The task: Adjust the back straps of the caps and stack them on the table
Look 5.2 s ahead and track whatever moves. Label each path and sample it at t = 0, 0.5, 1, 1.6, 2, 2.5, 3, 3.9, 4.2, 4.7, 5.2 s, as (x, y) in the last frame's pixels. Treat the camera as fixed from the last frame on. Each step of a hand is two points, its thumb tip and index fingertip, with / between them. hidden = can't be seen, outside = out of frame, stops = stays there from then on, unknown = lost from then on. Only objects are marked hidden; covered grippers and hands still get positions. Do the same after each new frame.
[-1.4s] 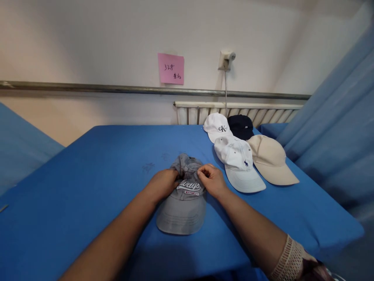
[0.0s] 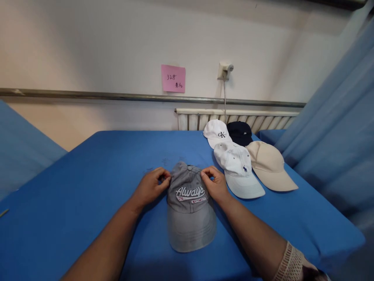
gray cap with Always lettering: (190, 205) (190, 203) (191, 202) (192, 199) (189, 201) (188, 205) (186, 206) (180, 207) (179, 208) (183, 207) (182, 204)
left hand: (170, 178)/(170, 181) (182, 173)/(183, 164) (187, 171)/(189, 169) (187, 169)/(189, 165) (187, 169)/(188, 168) (186, 179)/(189, 180) unknown
right hand: (203, 173)/(201, 177) (201, 174)/(199, 178) (203, 170)/(200, 166) (209, 165)/(206, 166) (190, 192)/(194, 186) (192, 196)/(192, 196) (194, 196)/(192, 196) (190, 190)/(191, 187) (189, 186)/(189, 192) (197, 171)/(196, 170) (200, 175)/(198, 174)

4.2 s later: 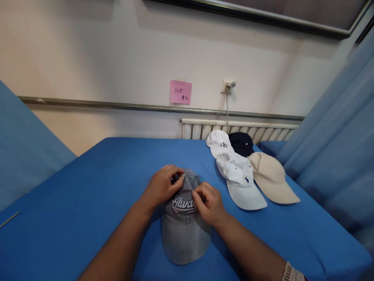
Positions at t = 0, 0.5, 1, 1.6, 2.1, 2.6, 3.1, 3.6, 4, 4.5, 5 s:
gray cap with Always lettering: (185, 215) (187, 215) (186, 212) (188, 210) (187, 210) (186, 207) (198, 167) (201, 158) stops
left hand: (184, 177)/(185, 177) (186, 179)/(188, 176) (170, 187)/(174, 182) (170, 177)/(169, 179) (187, 176)/(189, 171) (189, 175)/(190, 173) (199, 146)/(199, 144) (204, 139)/(203, 138) (202, 141)/(201, 139) (184, 178)/(186, 171) (189, 192)/(194, 189)
right hand: (194, 194)/(194, 200) (202, 179)/(200, 178) (204, 183)/(202, 183) (204, 184)/(202, 185) (202, 186)/(200, 187) (208, 179)/(206, 178) (215, 176)/(210, 173) (204, 182)/(202, 177) (205, 183)/(203, 178) (206, 185)/(203, 181) (206, 187)/(204, 183)

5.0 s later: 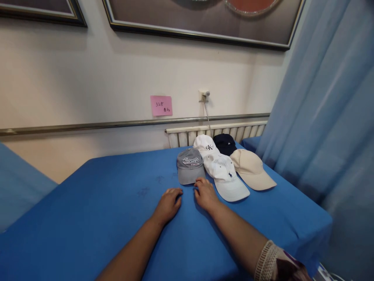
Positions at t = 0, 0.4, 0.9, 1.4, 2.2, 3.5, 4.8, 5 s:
gray cap with Always lettering: (191, 165) (191, 165) (191, 165) (191, 165) (191, 165) (185, 166) (160, 191) (156, 193)
left hand: (180, 199)/(185, 195) (179, 202)/(184, 198) (168, 188)/(166, 173) (158, 170)/(115, 158) (153, 165)/(132, 148) (172, 195)/(170, 189) (167, 192)/(170, 180) (180, 195)/(183, 187)
right hand: (196, 191)/(194, 187) (193, 194)/(189, 193) (197, 184)/(196, 165) (205, 167)/(228, 142) (201, 164)/(207, 140) (190, 174)/(195, 177) (180, 186)/(184, 181) (179, 189)/(183, 184)

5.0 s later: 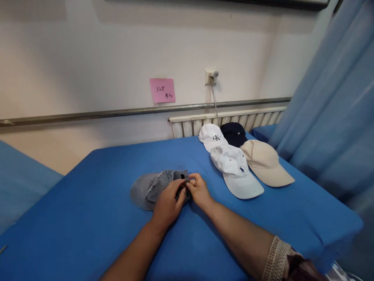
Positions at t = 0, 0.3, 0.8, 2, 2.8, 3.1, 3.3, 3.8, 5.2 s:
left hand: (185, 191)/(188, 182) (183, 188)/(182, 184) (178, 185)/(174, 185) (183, 193)/(185, 186) (183, 194)/(183, 188) (182, 192)/(183, 187) (180, 190)/(182, 184) (182, 193)/(184, 186) (174, 187)/(173, 185)
right hand: (184, 184)/(188, 178) (183, 187)/(184, 182) (187, 185)/(183, 177) (183, 187)/(186, 191) (184, 188)/(186, 191) (184, 188)/(187, 191) (183, 192)/(181, 182) (182, 195)/(178, 189) (184, 194)/(179, 189)

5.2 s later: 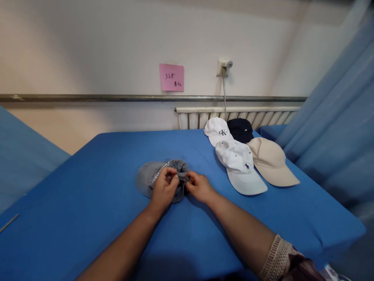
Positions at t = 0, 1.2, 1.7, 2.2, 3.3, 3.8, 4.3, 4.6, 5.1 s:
gray cap with Always lettering: (160, 176) (147, 157) (108, 167) (111, 175) stops
pale blue cap with polo logo: (240, 165) (240, 165) (240, 165) (215, 160) (188, 165) (185, 163) (185, 165) stops
left hand: (177, 176)/(177, 174) (125, 164)/(125, 167) (97, 177)/(101, 168) (114, 175)/(99, 169) (188, 189)/(189, 192) (175, 180)/(175, 183) (184, 191)/(186, 187) (186, 193)/(186, 191) (182, 193)/(183, 193)
right hand: (186, 184)/(181, 178) (198, 165)/(199, 165) (235, 158)/(221, 158) (206, 164)/(202, 168) (200, 170)/(199, 175) (186, 183)/(183, 177) (189, 191)/(190, 191) (188, 190)/(190, 191) (179, 192)/(185, 195)

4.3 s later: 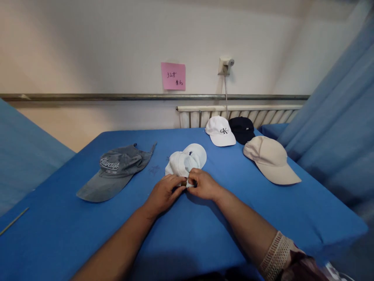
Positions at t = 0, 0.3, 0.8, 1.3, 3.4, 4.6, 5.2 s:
pale blue cap with polo logo: (186, 162) (186, 164) (186, 164) (187, 162) (169, 194) (109, 167) (109, 167)
left hand: (185, 188)/(187, 184) (187, 190)/(187, 188) (184, 190)/(184, 190) (178, 185)/(182, 173) (150, 168)/(174, 163) (109, 177)/(93, 170) (195, 181)/(199, 180)
right hand: (190, 188)/(191, 188) (189, 186)/(191, 187) (181, 188)/(186, 192) (184, 189)/(180, 182) (186, 175)/(185, 175) (198, 166)/(201, 163) (225, 138)/(224, 139)

